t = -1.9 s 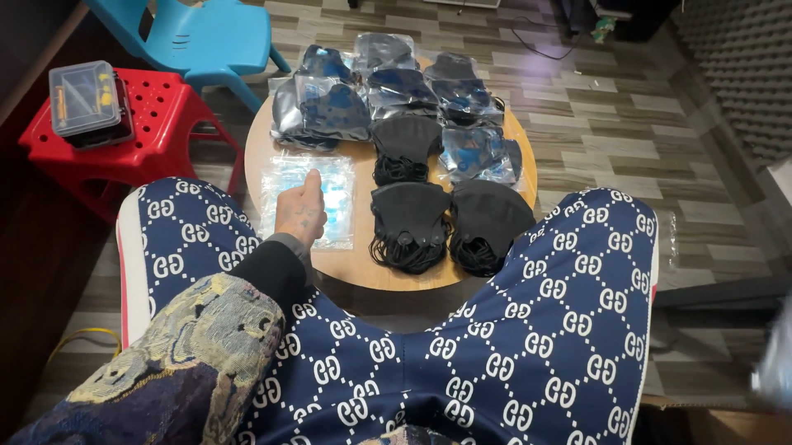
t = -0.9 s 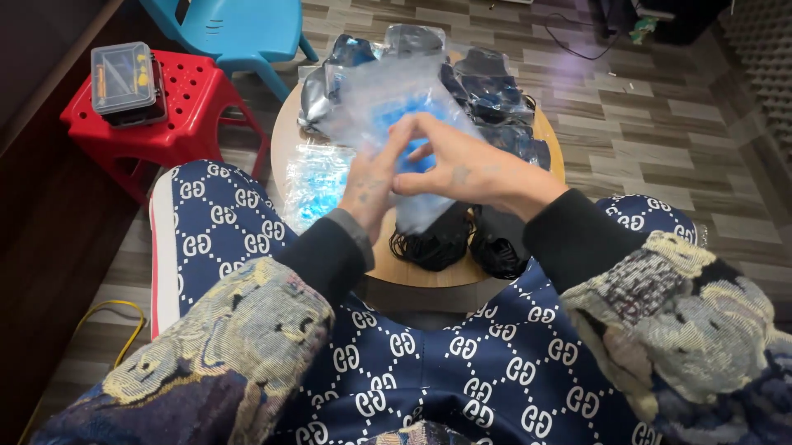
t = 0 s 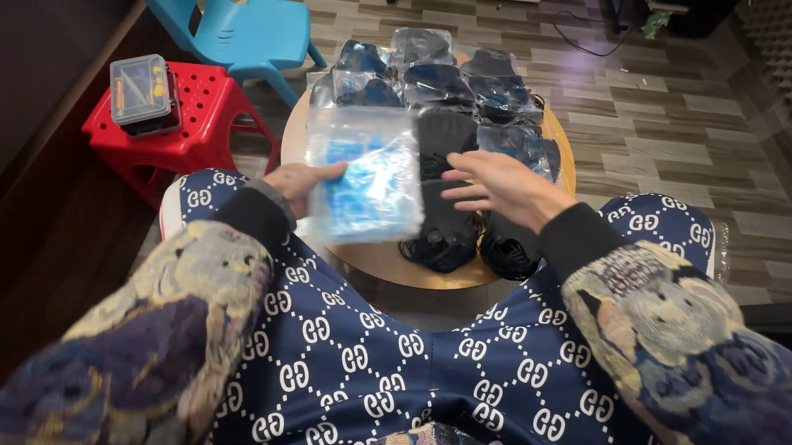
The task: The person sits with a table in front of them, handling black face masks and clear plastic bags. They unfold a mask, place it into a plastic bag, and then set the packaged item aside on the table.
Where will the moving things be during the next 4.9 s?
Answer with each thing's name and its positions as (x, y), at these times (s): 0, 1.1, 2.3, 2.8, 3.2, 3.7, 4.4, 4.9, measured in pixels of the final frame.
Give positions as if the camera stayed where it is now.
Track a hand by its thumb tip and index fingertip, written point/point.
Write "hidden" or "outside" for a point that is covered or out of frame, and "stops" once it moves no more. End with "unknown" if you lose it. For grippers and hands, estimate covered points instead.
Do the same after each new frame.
stack of clear plastic bags with blue print: (364, 176) (355, 195) (346, 197) stops
black face mask: (445, 213) (445, 213) (429, 240) (420, 240) (421, 241) (419, 239) hidden hidden
black face mask: hidden hidden hidden (438, 198) (438, 198) (443, 203) (414, 232) (423, 231)
left hand: (364, 166)/(342, 175) (351, 175)/(324, 149) (446, 200)/(427, 205) (420, 207)/(404, 215) (417, 216)/(403, 220) (413, 214)/(399, 220) (411, 214)/(402, 221) (403, 186)/(403, 212)
right hand: (445, 155)/(461, 162) (458, 207)/(467, 180) (448, 210)/(444, 201) (459, 212)/(464, 192) (460, 221)/(467, 187) (468, 197)/(476, 188) (441, 223)/(442, 219) (442, 222)/(448, 218)

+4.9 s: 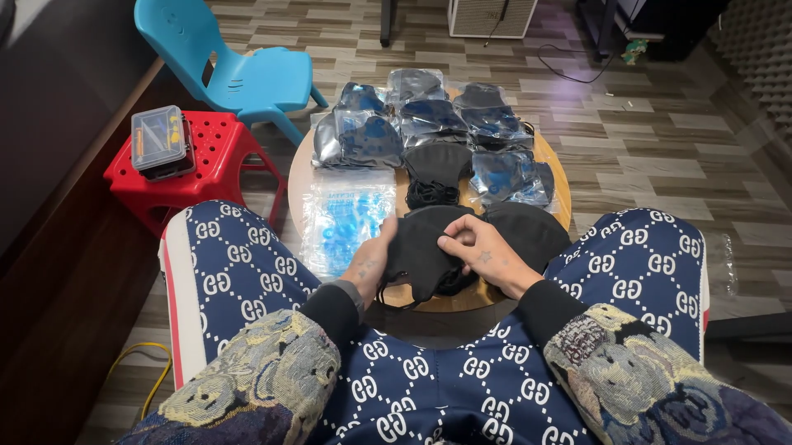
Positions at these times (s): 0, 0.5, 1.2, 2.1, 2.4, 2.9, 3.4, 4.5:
black face mask: hidden hidden hidden (433, 219) (433, 219) (449, 222) (417, 258) (422, 246)
left hand: (399, 209)/(401, 235) (390, 206)/(403, 211) (397, 206)/(418, 216) (401, 226)/(389, 242) (402, 228)/(392, 242) (402, 226)/(389, 241) (407, 224)/(399, 241) (388, 205)/(405, 215)
right hand: (439, 242)/(445, 238) (447, 231)/(436, 242) (440, 230)/(431, 239) (452, 234)/(453, 205) (452, 234)/(453, 203) (473, 197)/(471, 192) (441, 233)/(435, 228) (441, 226)/(436, 243)

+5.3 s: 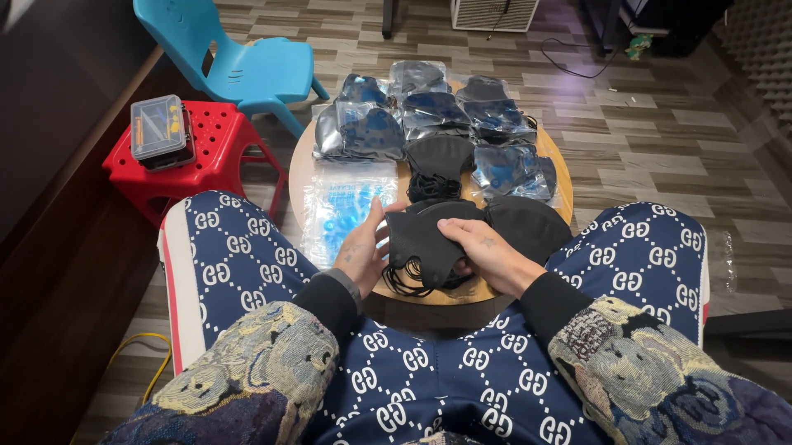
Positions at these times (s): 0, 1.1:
left hand: (381, 198)/(407, 205) (394, 231)/(402, 238)
right hand: (439, 222)/(428, 237) (446, 232)/(449, 201)

